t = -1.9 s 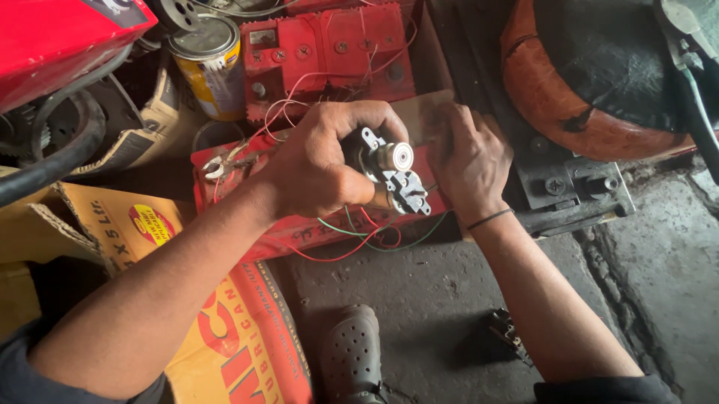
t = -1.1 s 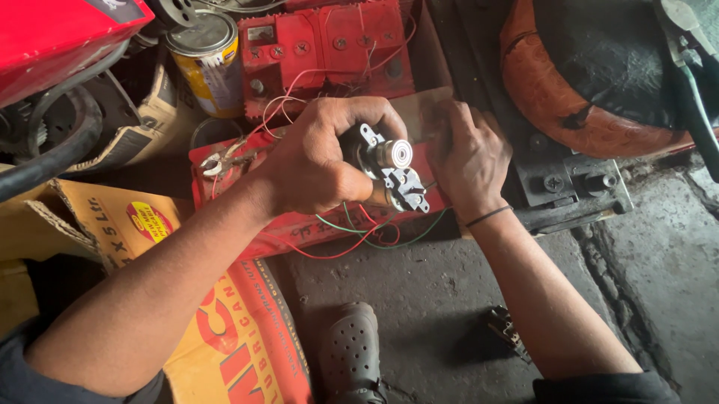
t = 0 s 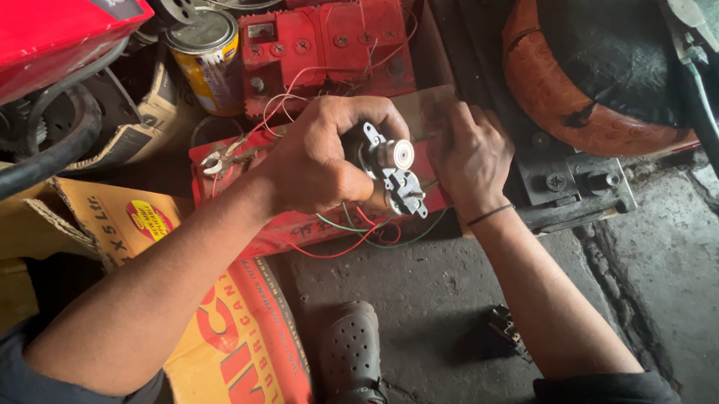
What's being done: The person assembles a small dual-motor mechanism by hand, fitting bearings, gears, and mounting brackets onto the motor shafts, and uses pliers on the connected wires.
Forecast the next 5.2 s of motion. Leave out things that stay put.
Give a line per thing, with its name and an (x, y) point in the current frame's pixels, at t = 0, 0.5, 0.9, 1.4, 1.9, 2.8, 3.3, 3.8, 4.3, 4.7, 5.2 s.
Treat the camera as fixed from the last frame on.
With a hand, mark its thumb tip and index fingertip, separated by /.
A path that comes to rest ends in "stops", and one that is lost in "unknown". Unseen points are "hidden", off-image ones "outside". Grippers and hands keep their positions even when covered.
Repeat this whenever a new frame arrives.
small round metal bearing: (403, 154) (403, 156) (402, 156) (401, 156) (402, 155) (403, 156) (402, 155) (405, 153) (422, 175) (423, 176) (425, 183)
left hand: (381, 192)/(392, 154) (388, 197)/(389, 155) (380, 193)/(390, 156) (385, 195)/(390, 156) (383, 196)/(391, 155) (388, 197)/(391, 156) (383, 195)/(389, 156) (391, 193)/(391, 152) (379, 192)/(396, 140) (380, 201)/(406, 150) (383, 204)/(409, 162)
right hand: (442, 125)/(448, 111) (442, 121)/(444, 108) (442, 125)/(444, 111) (442, 125)/(444, 111) (441, 123)/(442, 112) (440, 128)/(442, 113) (440, 126)/(444, 112) (502, 152)/(505, 139) (410, 192)/(426, 165) (415, 190)/(430, 162) (416, 198)/(433, 165)

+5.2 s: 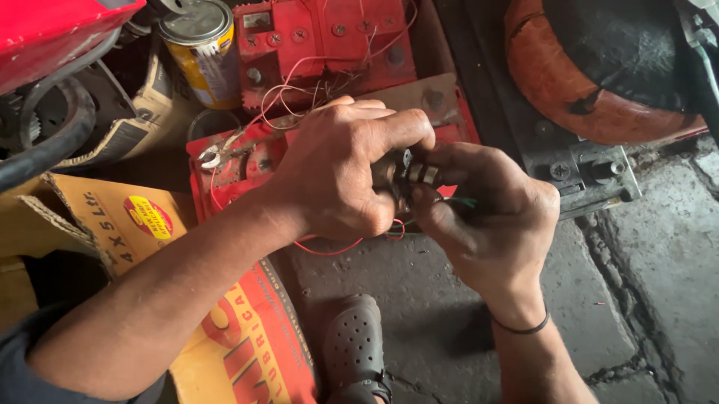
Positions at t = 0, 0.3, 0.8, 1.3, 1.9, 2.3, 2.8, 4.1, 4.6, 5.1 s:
dual-motor assembly with red and green wires: (391, 174) (392, 171) (399, 180) (399, 181) (370, 149) (374, 148) (378, 152) (380, 149) stops
small round metal bearing: (430, 174) (431, 170) (437, 175) (432, 183) (464, 178) (468, 169) (458, 168) (440, 159) (428, 168) hidden
left hand: (386, 196)/(414, 152) (391, 194)/(415, 147) (400, 201)/(422, 153) (408, 180)/(415, 146) (427, 165)/(378, 114) (425, 150)/(377, 118) (430, 161)/(380, 124) (440, 155)/(383, 121) (434, 143)/(380, 121) (439, 148)/(381, 117)
right hand: (421, 190)/(439, 155) (421, 187)/(437, 150) (432, 189)/(440, 157) (418, 198)/(441, 175) (475, 188)/(472, 162) (473, 173)/(471, 167) (482, 165)/(458, 171) (461, 161)/(451, 164) (445, 164)/(440, 161) (433, 167)/(446, 165)

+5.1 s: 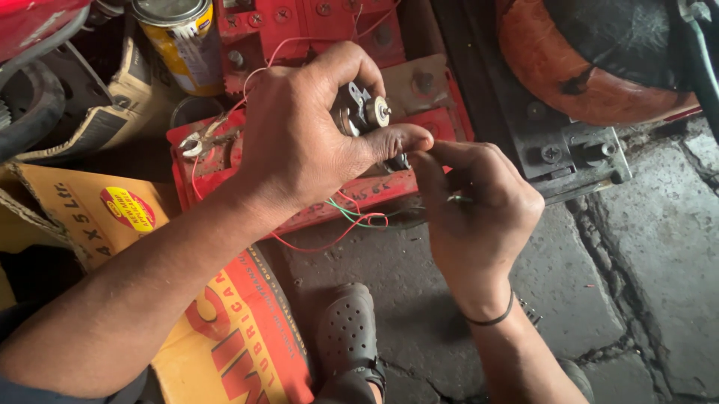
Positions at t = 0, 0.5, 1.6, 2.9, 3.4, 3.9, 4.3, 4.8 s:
small round metal bearing: hidden hidden hidden (443, 209) (436, 247) (440, 244) (431, 227) (429, 238)
left hand: (427, 136)/(365, 103) (429, 153)/(369, 107) (422, 155)/(373, 117) (407, 129)/(359, 100) (407, 130)/(358, 98) (410, 134)/(361, 103) (411, 137)/(362, 103) (413, 141)/(362, 106)
right hand: (422, 157)/(435, 153) (414, 156)/(428, 152) (403, 175)/(421, 140) (435, 235)/(449, 171) (431, 289)/(463, 201) (445, 287)/(465, 221) (466, 203)/(445, 210) (464, 212)/(421, 226)

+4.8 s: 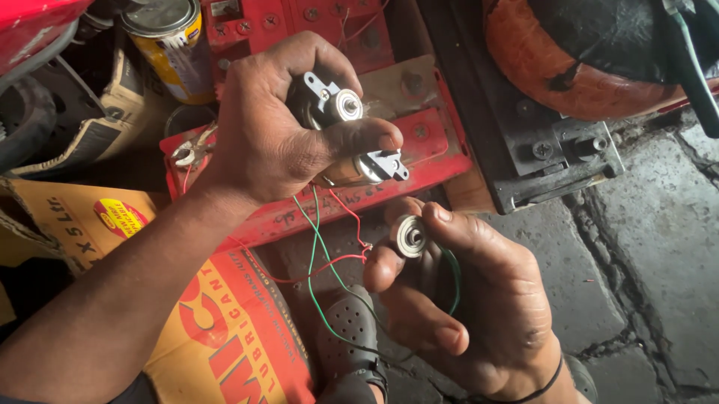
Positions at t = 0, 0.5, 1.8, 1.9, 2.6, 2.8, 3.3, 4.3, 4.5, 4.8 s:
dual-motor assembly with red and green wires: (340, 135) (340, 136) (345, 142) (345, 141) (340, 142) (340, 143) (347, 148) stops
small round metal bearing: (411, 237) (407, 244) (408, 164) (406, 164) (404, 158) (404, 159) (407, 173) (402, 170) stops
left hand: (392, 142)/(343, 109) (390, 145)/(341, 111) (402, 151)/(345, 116) (400, 153)/(346, 117) (392, 149)/(347, 112) (395, 147)/(350, 109) (405, 165)/(346, 125) (408, 153)/(348, 120) (408, 158)/(352, 122) (408, 152)/(350, 117)
right hand: (446, 210)/(403, 226) (443, 215)/(403, 221) (431, 141)/(415, 136) (429, 143)/(415, 138) (433, 160)/(421, 147) (425, 166)/(417, 147) (429, 150)/(417, 158) (422, 156)/(405, 155) stops

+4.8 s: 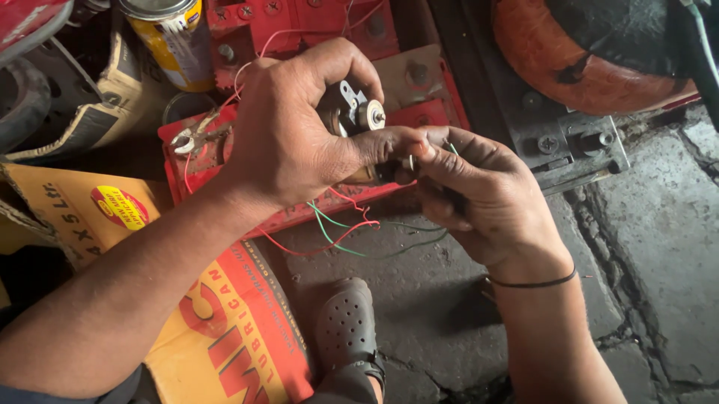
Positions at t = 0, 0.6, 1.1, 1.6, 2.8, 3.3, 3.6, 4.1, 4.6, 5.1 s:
dual-motor assembly with red and green wires: (359, 137) (355, 134) (360, 135) (360, 136) (347, 146) (344, 146) (352, 145) (338, 123) (325, 119) (332, 132)
small round metal bearing: (409, 163) (444, 148) (414, 158) (411, 159) (400, 151) (396, 173) (407, 175) (383, 132) (376, 119) (376, 125)
green-handled cutting pliers: (701, 16) (701, 16) (701, 16) (701, 16) (701, 16) (701, 16) (701, 16) outside (602, 87) (426, 151)
left hand: (420, 144)/(362, 107) (411, 138)/(355, 107) (418, 139)/(359, 112) (416, 143)/(360, 115) (390, 120)/(347, 110) (379, 103)/(343, 104) (395, 106)/(357, 102) (356, 47)/(343, 77) (320, 13)/(314, 86) (334, 20)/(320, 89)
right hand: (429, 148)/(413, 145) (460, 136)/(441, 126) (439, 143)/(418, 143) (434, 143)/(422, 148) (508, 115)/(468, 131) (389, 213)/(416, 136) (425, 192)/(434, 117) (629, 34)/outside (539, 136)/(583, 57) (449, 216)/(432, 140)

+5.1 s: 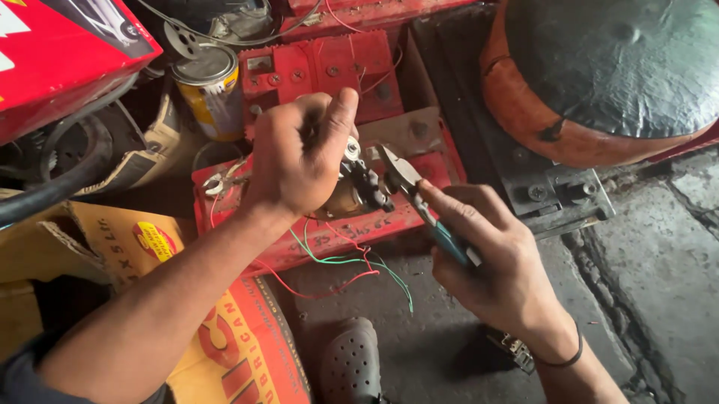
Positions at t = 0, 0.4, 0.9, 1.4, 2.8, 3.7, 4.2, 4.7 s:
green-handled cutting pliers: (418, 196) (459, 192) (402, 206) (491, 190) (435, 220) (445, 221) (445, 214) (401, 227)
left hand: (350, 97)/(337, 145) (343, 95)/(336, 137) (356, 104)/(333, 144) (350, 89)/(337, 136) (350, 91)/(337, 138) (344, 91)/(328, 141) (352, 94)/(324, 139) (361, 102)/(338, 139)
right hand: (446, 253)/(427, 187) (456, 234)/(466, 168) (417, 261)/(410, 188) (459, 236)/(517, 176) (442, 249)/(416, 213) (457, 255)/(442, 204) (453, 260)/(453, 191) (415, 265)/(407, 211)

